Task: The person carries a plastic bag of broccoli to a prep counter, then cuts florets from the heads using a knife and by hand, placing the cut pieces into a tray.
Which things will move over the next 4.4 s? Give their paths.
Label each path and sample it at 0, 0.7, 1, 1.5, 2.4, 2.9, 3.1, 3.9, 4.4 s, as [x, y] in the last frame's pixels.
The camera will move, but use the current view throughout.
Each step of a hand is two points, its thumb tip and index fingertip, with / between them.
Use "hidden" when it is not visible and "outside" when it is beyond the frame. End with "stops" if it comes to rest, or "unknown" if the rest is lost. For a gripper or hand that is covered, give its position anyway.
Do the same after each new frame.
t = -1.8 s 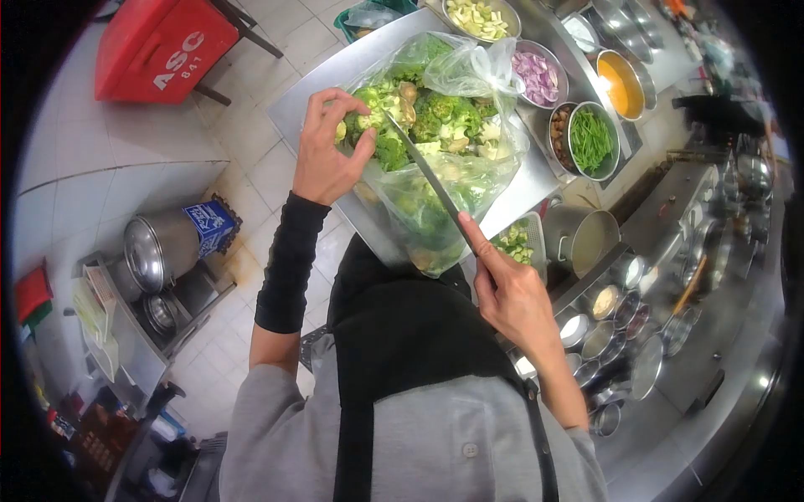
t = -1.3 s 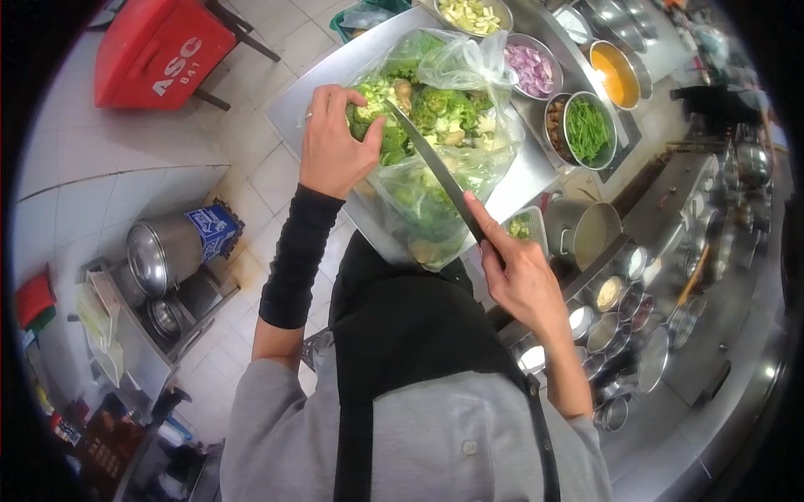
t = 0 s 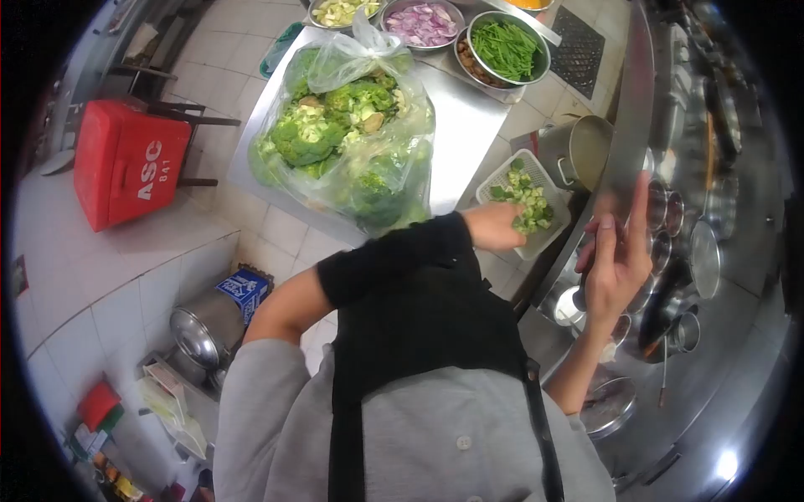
large kitchen knife: [641, 132] [424, 109] [442, 112] [368, 164] [330, 176] [338, 177] [342, 181] [330, 175] [385, 139]
cut broccoli florets: hidden hidden hidden hidden [284, 154] [269, 153] [269, 155] [278, 165] [253, 165]
left hand: [522, 240]/[517, 207] [571, 342]/[547, 309] [531, 321]/[511, 294] [297, 146]/[283, 127] [289, 158]/[277, 145] [279, 144]/[274, 130] [287, 151]/[277, 137] [290, 158]/[274, 145] [246, 168]/[251, 143]
right hand: [607, 215]/[639, 171] [457, 179]/[444, 122] [468, 179]/[464, 124] [433, 229]/[400, 171] [397, 224]/[354, 169] [406, 225]/[364, 173] [415, 240]/[371, 182] [393, 211]/[346, 166] [462, 217]/[420, 152]

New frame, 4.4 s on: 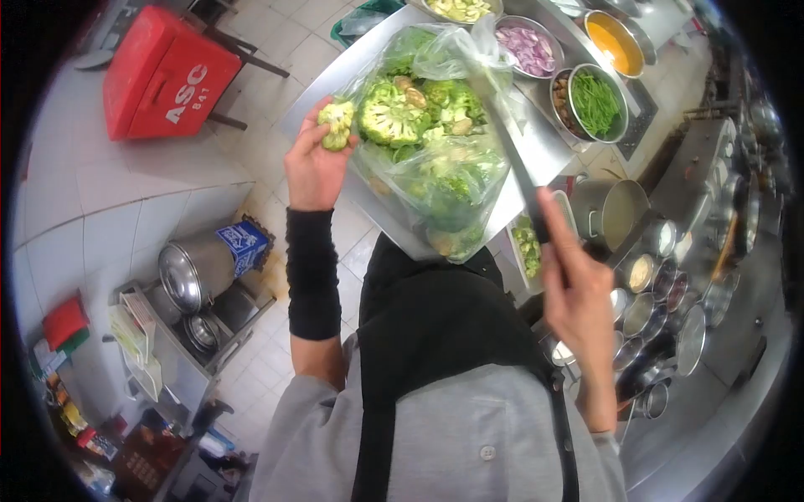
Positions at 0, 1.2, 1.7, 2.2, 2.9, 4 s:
large kitchen knife: [515, 161] [600, 177] [556, 157] [515, 154] [427, 182] [492, 163]
large broccoli head: [392, 113] [392, 113] [392, 113] [395, 125] [381, 121] [404, 124]
cut broccoli florets: hidden hidden hidden hidden [357, 127] [370, 113]
left hand: [330, 125]/[339, 100] [575, 366]/[563, 353] [471, 162]/[492, 134] [387, 115]/[384, 91] [369, 134]/[353, 112] [385, 116]/[388, 89]
right hand: [554, 256]/[550, 189] [596, 240]/[612, 197] [562, 229]/[573, 182] [532, 238]/[536, 184] [485, 256]/[456, 194] [518, 251]/[518, 187]

